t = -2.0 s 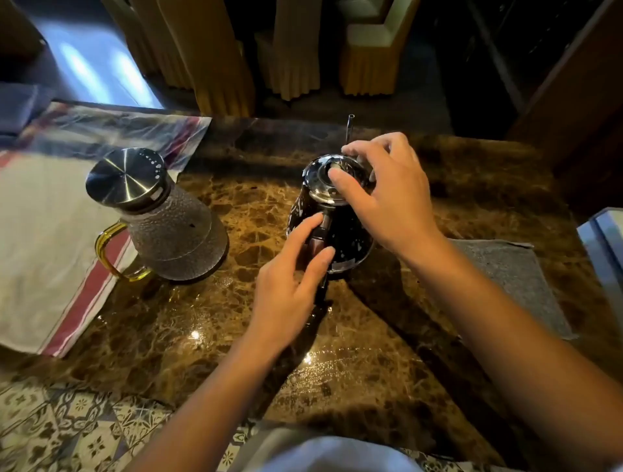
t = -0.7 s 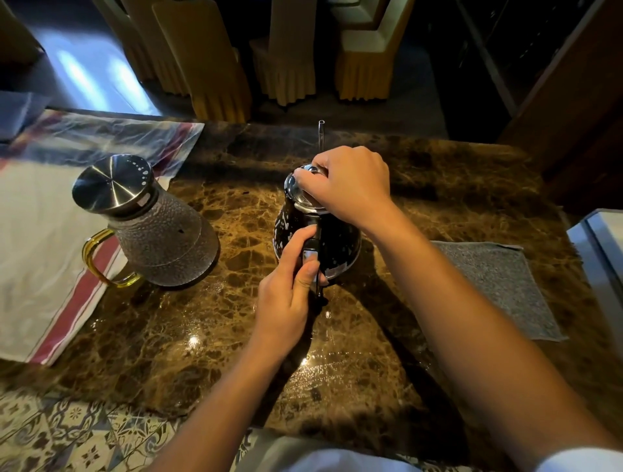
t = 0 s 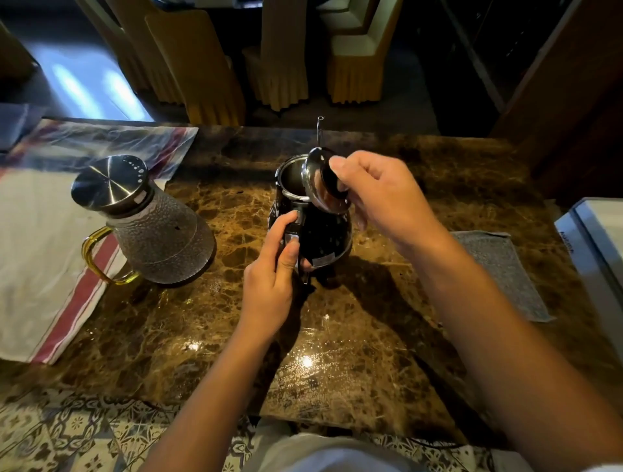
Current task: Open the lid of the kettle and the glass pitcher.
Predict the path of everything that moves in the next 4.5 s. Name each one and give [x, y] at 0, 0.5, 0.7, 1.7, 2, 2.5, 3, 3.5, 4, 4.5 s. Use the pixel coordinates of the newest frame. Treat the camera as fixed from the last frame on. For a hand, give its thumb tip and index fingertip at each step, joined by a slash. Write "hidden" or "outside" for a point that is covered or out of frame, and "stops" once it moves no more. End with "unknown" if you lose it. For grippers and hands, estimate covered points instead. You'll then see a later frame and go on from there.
small kettle lid with black knob: [326, 180] [390, 330] [394, 350] [386, 359] stops
textured glass pitcher with yellow handle: [158, 235] [158, 235] [158, 235] [158, 235] [158, 235] [153, 242] [157, 242] [156, 225] [155, 223] [154, 221]
flat round steel pitcher lid: [111, 184] [111, 184] [111, 184] [111, 184] [111, 184] [112, 184] [107, 179] [134, 155] [181, 269] [267, 362]
left hand: [292, 241]/[290, 212] [291, 240]/[288, 210] [291, 240]/[289, 212] [160, 253]/[150, 228] [86, 245]/[83, 223] [89, 241]/[100, 229] [92, 246]/[107, 219] [90, 243]/[107, 223] [88, 240]/[108, 224] [82, 239]/[105, 222]
right hand: [335, 159]/[341, 194] [397, 322]/[391, 343] [393, 339]/[395, 365] [315, 241]/[321, 205] [150, 206]/[149, 156] [72, 200]/[96, 154] [75, 202]/[95, 158] [113, 138]/[143, 128] [169, 277]/[206, 234] [239, 372]/[281, 325]

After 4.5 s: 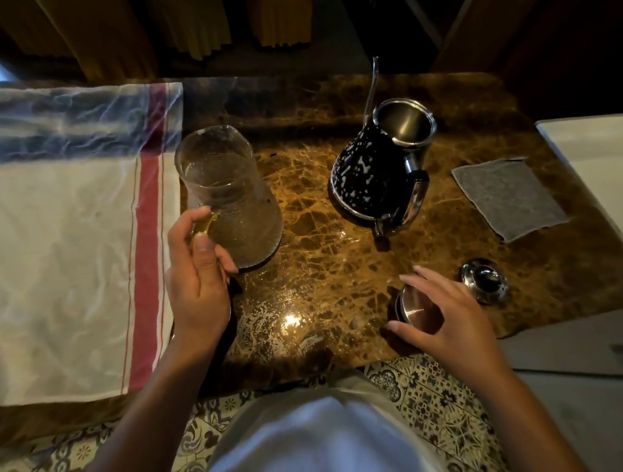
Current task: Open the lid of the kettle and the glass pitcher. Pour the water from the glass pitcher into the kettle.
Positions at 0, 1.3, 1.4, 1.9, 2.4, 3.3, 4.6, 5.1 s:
black gooseneck kettle: [380, 167] [361, 186] [350, 191] [344, 192] stops
textured glass pitcher with yellow handle: [232, 200] [231, 201] [230, 201] [230, 202] [232, 212] [274, 186] [259, 186] [255, 194]
flat round steel pitcher lid: [419, 308] [412, 319] stops
left hand: [197, 233]/[204, 208] [198, 235]/[203, 208] [197, 235]/[201, 209] [196, 239]/[222, 266] [196, 207]/[192, 239] [268, 132]/[246, 171] [314, 105]/[272, 107] [320, 106]/[266, 116]
right hand: [388, 325]/[398, 275] [406, 182]/[400, 215] [399, 187]/[396, 223] [390, 194]/[389, 233] [393, 195]/[386, 232] [402, 189]/[390, 234] [395, 193]/[387, 234] [394, 191]/[386, 232]

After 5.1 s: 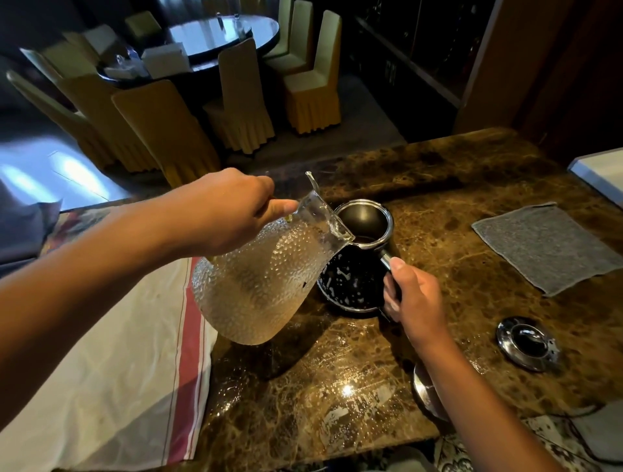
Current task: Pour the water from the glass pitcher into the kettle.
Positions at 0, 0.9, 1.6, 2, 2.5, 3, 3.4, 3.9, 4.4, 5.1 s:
textured glass pitcher with yellow handle: [268, 272] [266, 263] [266, 259] [266, 259] [266, 257] [265, 257] [267, 260] [265, 259] [264, 256] [265, 250]
left hand: [298, 208]/[266, 216] [310, 201]/[268, 207] [315, 205]/[273, 207] [318, 203]/[275, 206] [321, 198]/[276, 204] [320, 198]/[277, 205] [316, 202]/[272, 209] [320, 200]/[272, 203] [323, 193]/[271, 198] [326, 187]/[277, 191]

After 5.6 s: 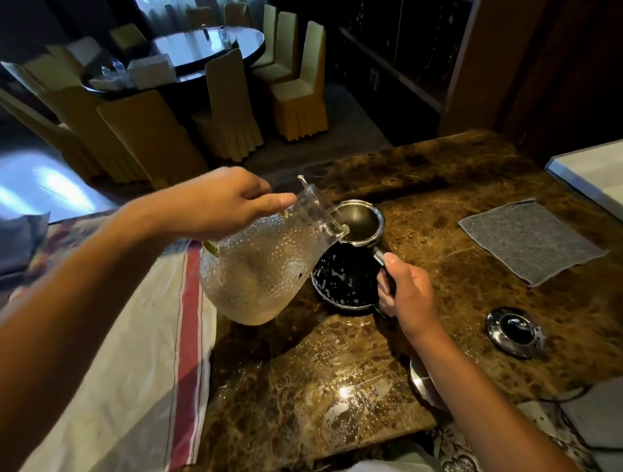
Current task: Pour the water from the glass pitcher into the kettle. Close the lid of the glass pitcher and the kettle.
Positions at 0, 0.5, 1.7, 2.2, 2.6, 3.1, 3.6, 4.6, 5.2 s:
textured glass pitcher with yellow handle: [270, 258] [251, 276] [244, 277] [247, 278] [247, 277] [247, 279] [247, 287] stops
flat round steel pitcher lid: [424, 382] [424, 382] [443, 375] [436, 377] [409, 370] [292, 291] [221, 243] [217, 244] [226, 247]
left hand: [294, 200]/[263, 221] [203, 258]/[216, 293] [214, 300]/[234, 319] [219, 297]/[241, 320] [220, 298]/[238, 326] [214, 303]/[236, 329] [212, 305]/[239, 323] [221, 306]/[232, 319] [235, 314]/[211, 311]
right hand: [383, 255]/[386, 293] [385, 254]/[385, 293] [431, 410]/[431, 342] [416, 406]/[428, 338] [382, 387]/[395, 330] [265, 321]/[274, 252] [198, 272]/[200, 219] [196, 267]/[197, 236] [352, 261]/[343, 234]

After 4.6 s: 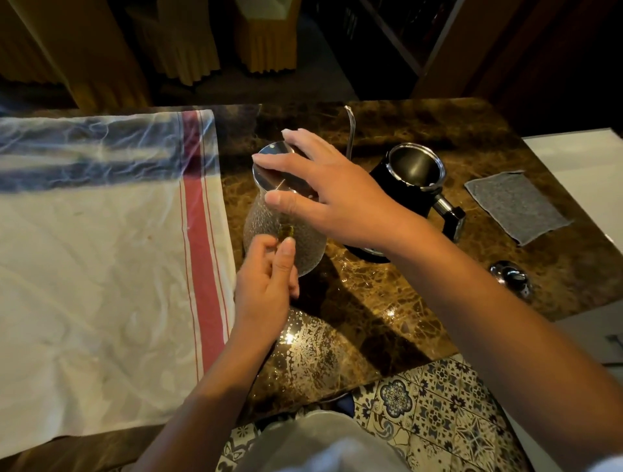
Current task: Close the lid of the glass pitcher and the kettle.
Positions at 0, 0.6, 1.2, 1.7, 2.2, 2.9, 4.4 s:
black gooseneck kettle: [405, 193] [405, 193] [425, 204] [421, 210] [421, 212] [425, 214] [455, 219]
small kettle lid with black knob: [510, 279] [510, 279] [515, 280] [497, 280] [511, 228] [425, 167] [410, 175]
left hand: [290, 241]/[294, 256] [308, 251]/[285, 245] [480, 222]/[460, 198] [444, 233]/[437, 212] [417, 232]/[434, 217] [430, 232]/[435, 216] [443, 224]/[439, 217]
right hand: [266, 192]/[256, 156] [450, 203]/[440, 173] [523, 294]/[511, 252] [501, 296]/[497, 255] [524, 250]/[508, 204] [427, 193]/[422, 148] [439, 183]/[422, 152]

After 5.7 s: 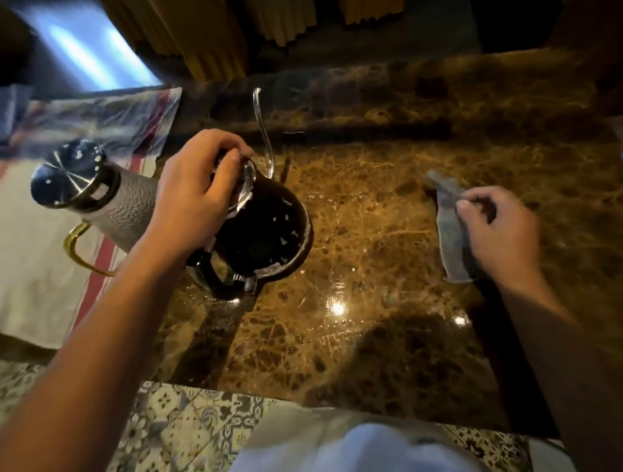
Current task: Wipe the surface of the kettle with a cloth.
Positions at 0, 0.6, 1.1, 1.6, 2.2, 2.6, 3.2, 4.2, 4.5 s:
black gooseneck kettle: [253, 224] [277, 213] [274, 212] [298, 213] [321, 213] [328, 206] [331, 207] [342, 207] [338, 206]
small kettle lid with black knob: [237, 183] [279, 163] [290, 156] [300, 157] [316, 156] [327, 150] [332, 149] stops
small gray cloth: [453, 229] [316, 199] [289, 213] [335, 218] [345, 238] [359, 226] [362, 225] [345, 248] [379, 223]
left hand: [234, 151]/[247, 149] [267, 132]/[284, 133] [278, 121]/[296, 123] [288, 124]/[302, 127] [306, 123]/[318, 125] [315, 117]/[329, 119] [321, 117]/[335, 117] [330, 118]/[342, 124] [333, 114]/[345, 122]
right hand: [461, 202]/[459, 197] [318, 161]/[310, 156] [305, 195]/[305, 189] [335, 223]/[340, 197] [360, 209]/[365, 216] [355, 230]/[366, 221] [364, 223]/[370, 214] [345, 265]/[345, 256] [380, 236]/[378, 222]

